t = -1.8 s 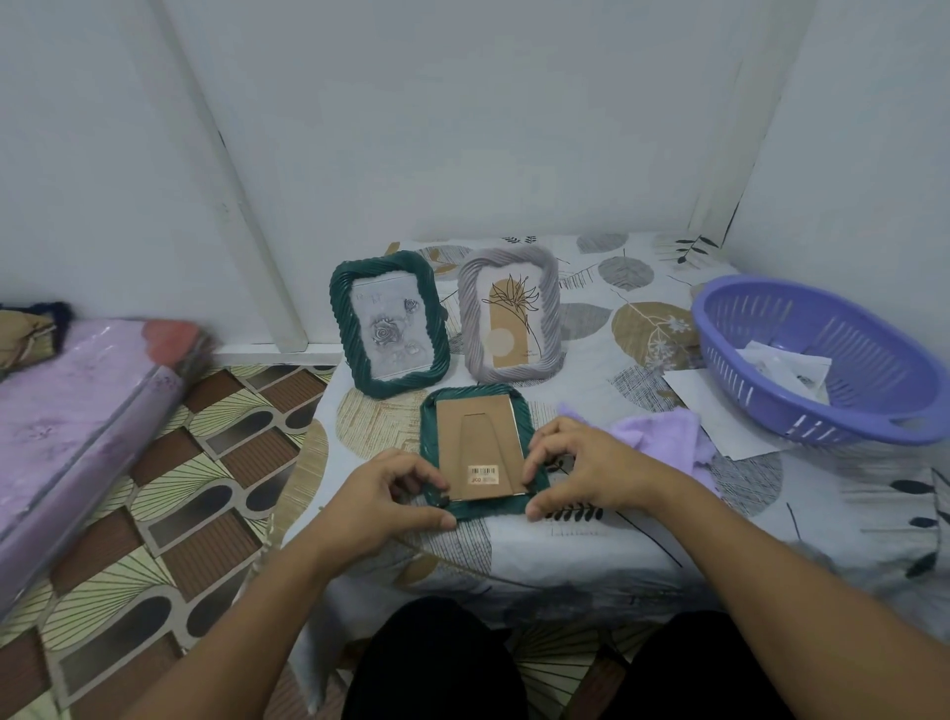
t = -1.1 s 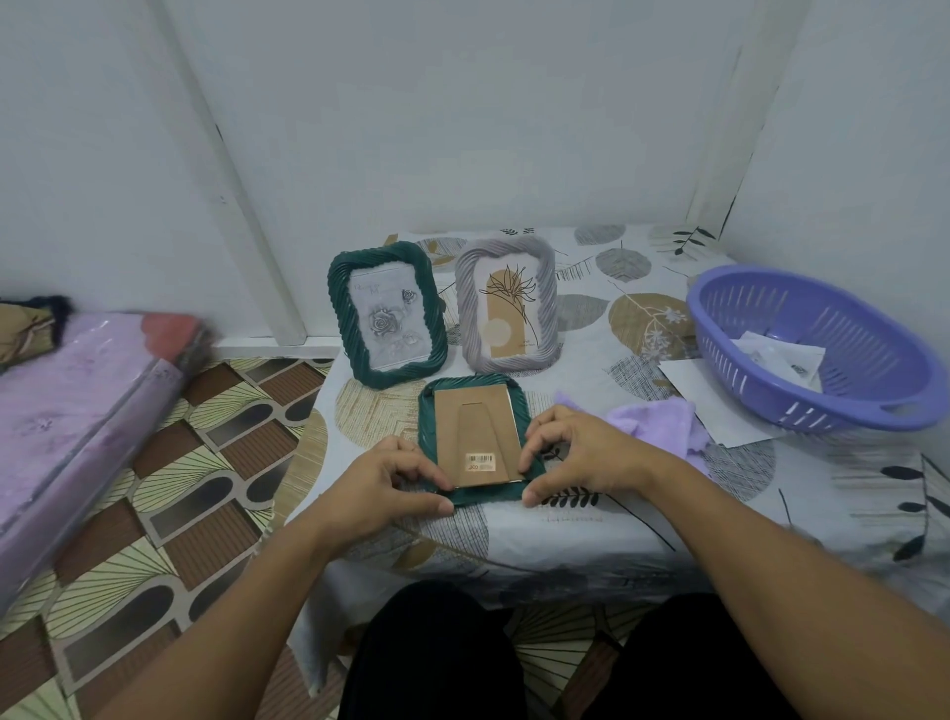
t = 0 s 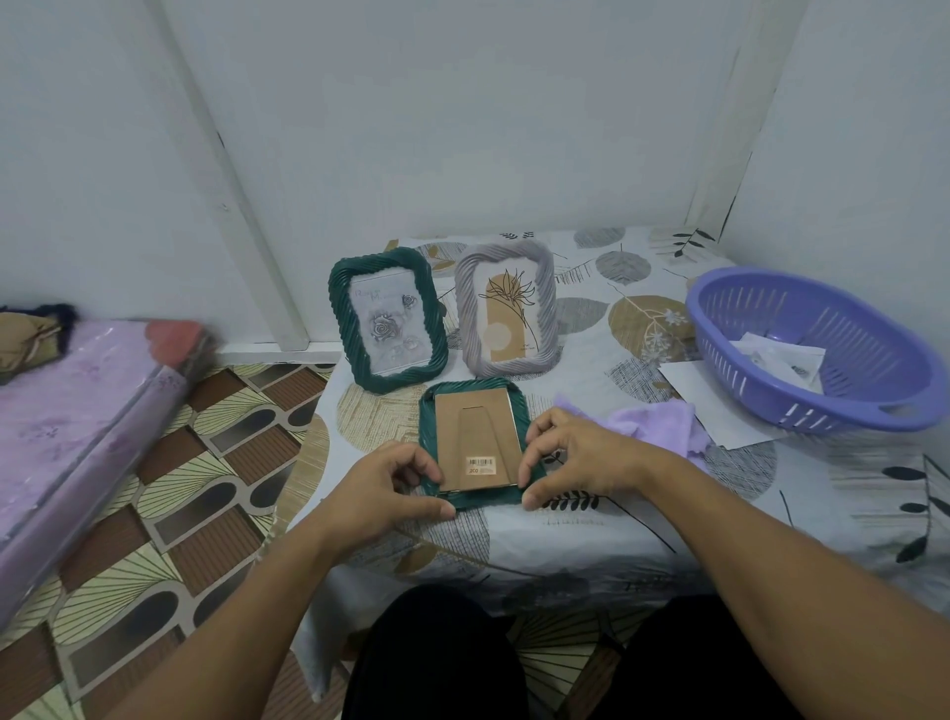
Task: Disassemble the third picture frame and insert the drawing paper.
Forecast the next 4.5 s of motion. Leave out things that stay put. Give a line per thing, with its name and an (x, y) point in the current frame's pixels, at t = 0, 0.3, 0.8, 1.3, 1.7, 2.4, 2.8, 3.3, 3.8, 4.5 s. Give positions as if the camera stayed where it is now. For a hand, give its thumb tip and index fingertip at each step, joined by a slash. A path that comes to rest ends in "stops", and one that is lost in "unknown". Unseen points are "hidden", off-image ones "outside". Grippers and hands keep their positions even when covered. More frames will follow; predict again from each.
brown cardboard frame backing: (478, 439) (478, 439) (480, 439) (476, 441) (477, 436) (470, 414) (470, 403) (543, 399) (576, 422) (584, 421)
white paper insert: hidden hidden hidden hidden hidden (469, 450) (469, 450) (469, 450) (469, 450) (476, 424)
left hand: (455, 515)/(438, 484) (449, 498)/(439, 469) (425, 419)/(421, 417) (422, 418)/(423, 423) (423, 419)/(422, 425) (430, 394)/(439, 410) (432, 390)/(443, 406) (415, 406)/(408, 405) (422, 414)/(420, 416) (454, 422)/(425, 430)
right hand: (517, 507)/(515, 483) (523, 456)/(524, 439) (502, 394)/(513, 394) (449, 437)/(478, 402) (449, 434)/(473, 409) (439, 404)/(468, 394) (451, 395)/(500, 329) (520, 390)/(575, 340) (555, 413)/(610, 368) (490, 417)/(513, 407)

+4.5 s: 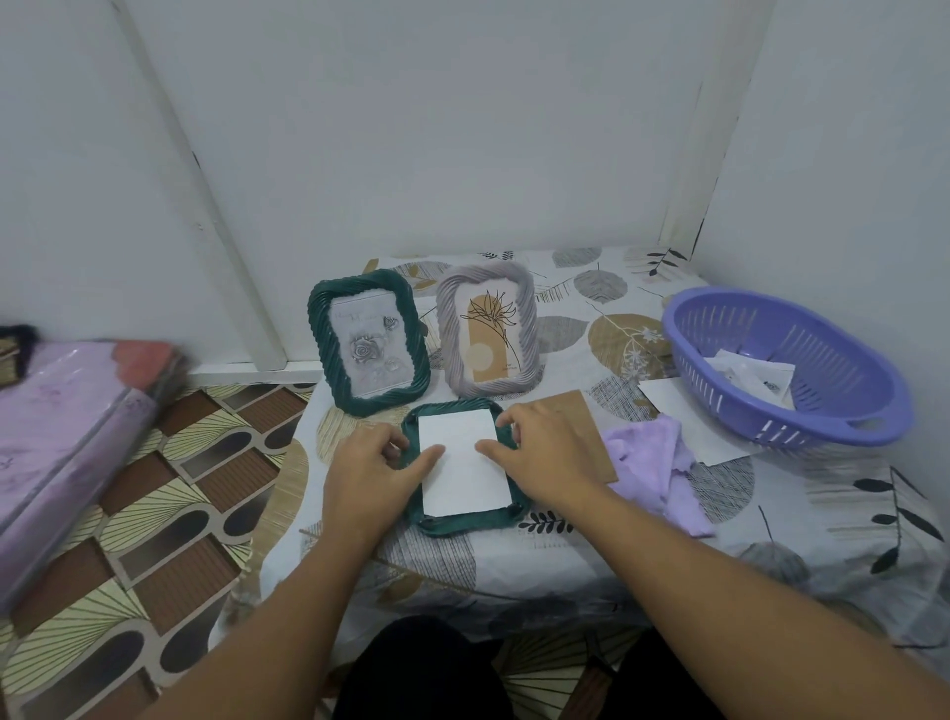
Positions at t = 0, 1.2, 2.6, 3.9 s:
white paper insert: (463, 462) (459, 458) (639, 378) (714, 423)
left hand: (438, 445)/(409, 454) (452, 467)/(419, 462) (578, 381)/(580, 401) (684, 417)/(651, 392)
right hand: (474, 440)/(497, 429) (489, 443)/(501, 453) (706, 385)/(726, 367) (726, 410)/(722, 402)

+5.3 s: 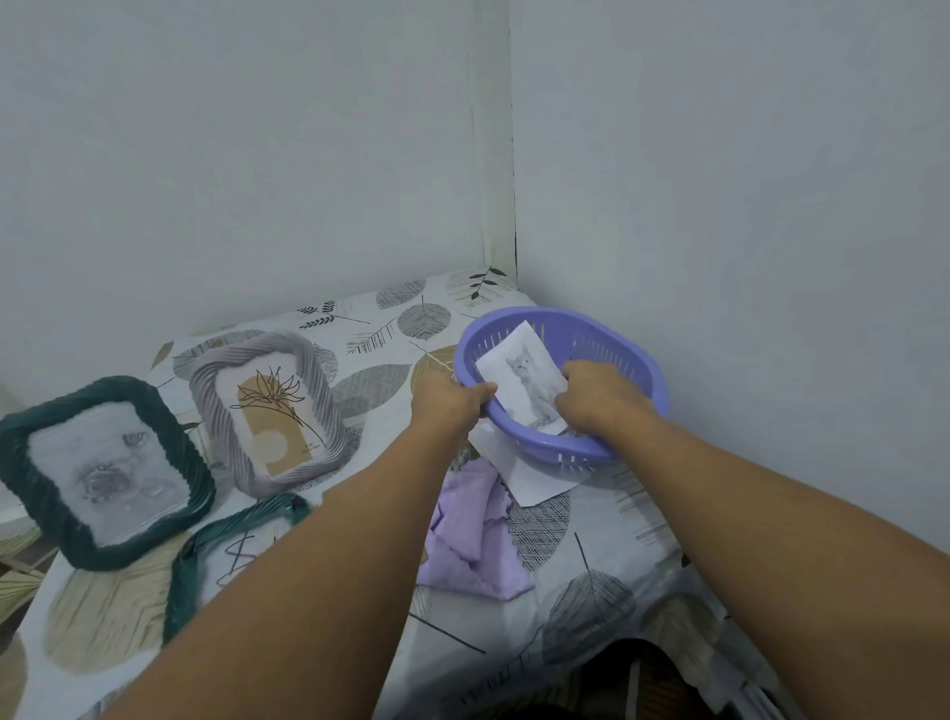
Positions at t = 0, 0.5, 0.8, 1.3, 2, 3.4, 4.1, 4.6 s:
green woven picture frame: (237, 572) (237, 572) (237, 572) (237, 572) (237, 572) (237, 572) (256, 593) (249, 598)
brown cardboard frame backing: (373, 536) (373, 536) (373, 536) (373, 536) (373, 536) (373, 536) (354, 515) (311, 494)
white paper with pencil drawing: (522, 374) (505, 313) (317, 344) (195, 548) (244, 590) stops
left hand: (490, 386)/(478, 402) (475, 306)/(475, 347) (348, 349)/(342, 382) (173, 546)/(190, 544) (213, 596)/(176, 566) (178, 581)/(174, 578) (163, 591)/(165, 581) (149, 588)/(152, 582)
right hand: (572, 400)/(566, 398) (519, 337)/(533, 355) (363, 410)/(371, 404) (241, 540)/(268, 501) (275, 587)/(283, 535) (264, 546)/(276, 525) (343, 518)/(378, 458) (304, 479)/(339, 435)

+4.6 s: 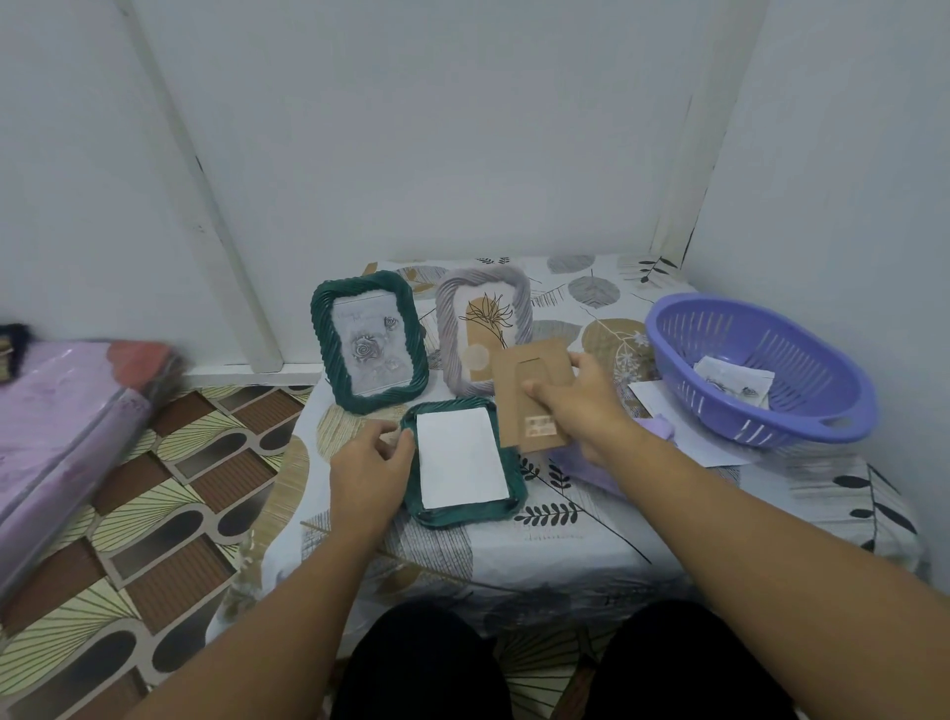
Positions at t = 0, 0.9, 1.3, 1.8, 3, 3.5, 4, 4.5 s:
brown cardboard frame backing: (536, 395) (456, 445) (455, 450) (458, 455) stops
left hand: (404, 429)/(399, 427) (424, 436)/(422, 449) (427, 448)/(420, 459) (432, 451)/(419, 460) (438, 457)/(418, 445) (420, 418)/(406, 422) (426, 423)/(407, 407) (426, 424)/(405, 410)
right hand: (526, 383)/(554, 359) (485, 434)/(475, 412) (481, 434)/(474, 412) (484, 440)/(475, 429) (486, 454)/(487, 425) (475, 420)/(490, 400) (479, 426)/(493, 399) (478, 428)/(493, 403)

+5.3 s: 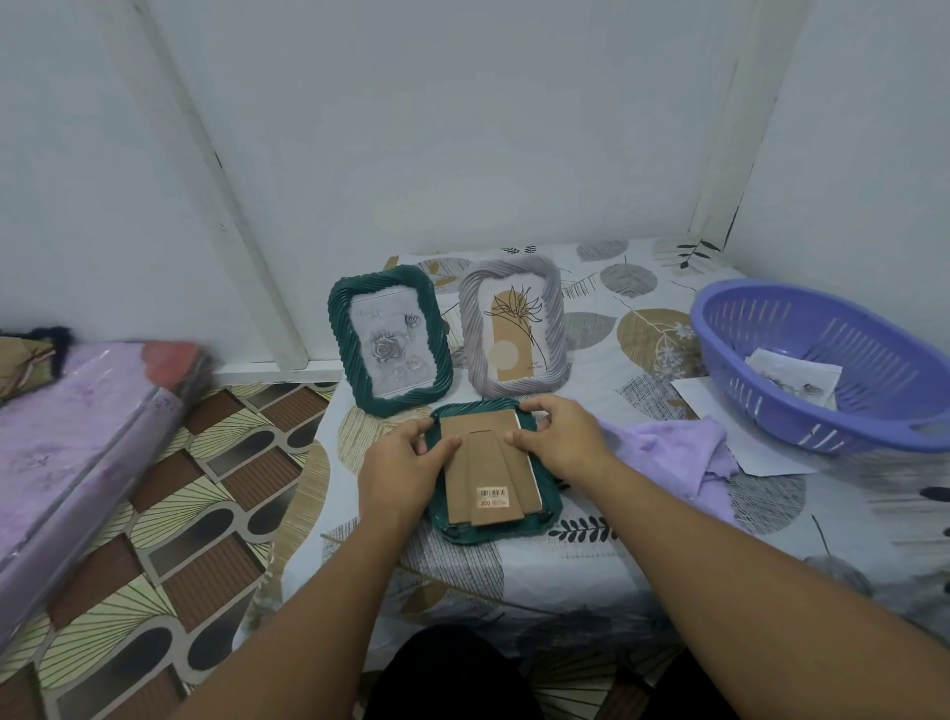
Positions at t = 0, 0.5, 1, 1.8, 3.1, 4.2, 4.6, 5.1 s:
left hand: (452, 428)/(427, 411) (452, 428)/(428, 412) (452, 429)/(427, 413) (456, 429)/(433, 412) (458, 432)/(436, 434) (459, 433)/(435, 434) (459, 469)/(451, 470) (455, 530)/(448, 527)
right hand: (506, 432)/(521, 402) (506, 431)/(522, 401) (503, 433)/(520, 402) (506, 431)/(521, 401) (506, 432)/(519, 405) (476, 471)/(483, 435) (478, 480)/(487, 443) (479, 481)/(488, 445)

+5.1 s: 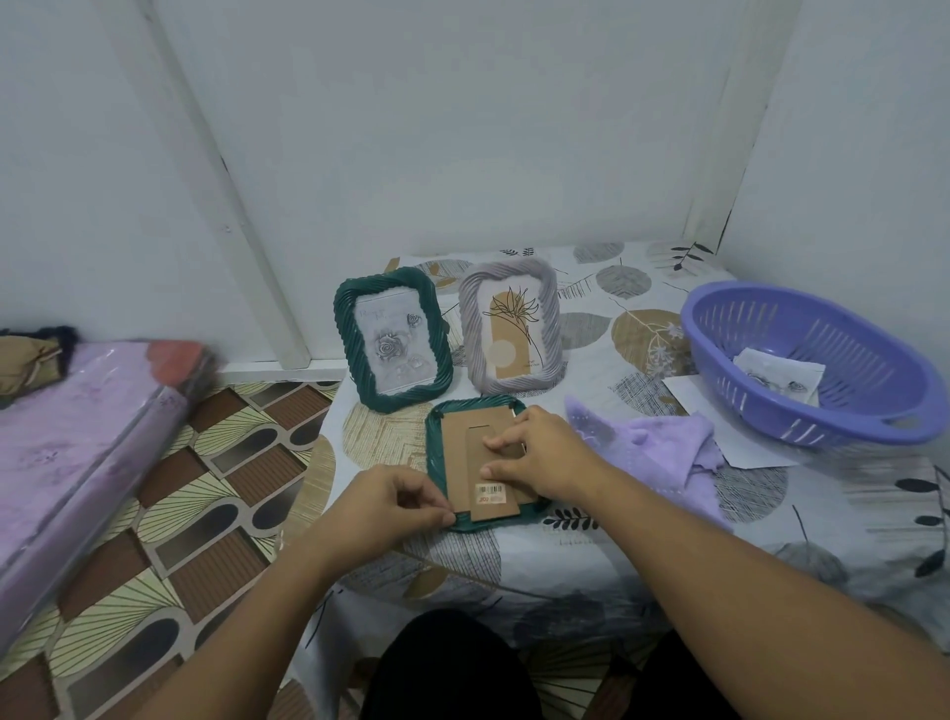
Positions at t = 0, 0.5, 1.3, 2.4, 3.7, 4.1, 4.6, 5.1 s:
left hand: (455, 518)/(449, 515) (457, 524)/(441, 523) (456, 510)/(434, 518) (464, 452)/(459, 432) (479, 464)/(457, 445) (480, 465)/(458, 446) (423, 440)/(420, 457) (439, 453)/(440, 444)
right hand: (478, 473)/(486, 439) (480, 472)/(487, 440) (479, 472)/(486, 441) (480, 473)/(487, 442) (526, 498)/(518, 482) (525, 499)/(524, 484) (507, 446)/(526, 469) (504, 410)/(514, 444)

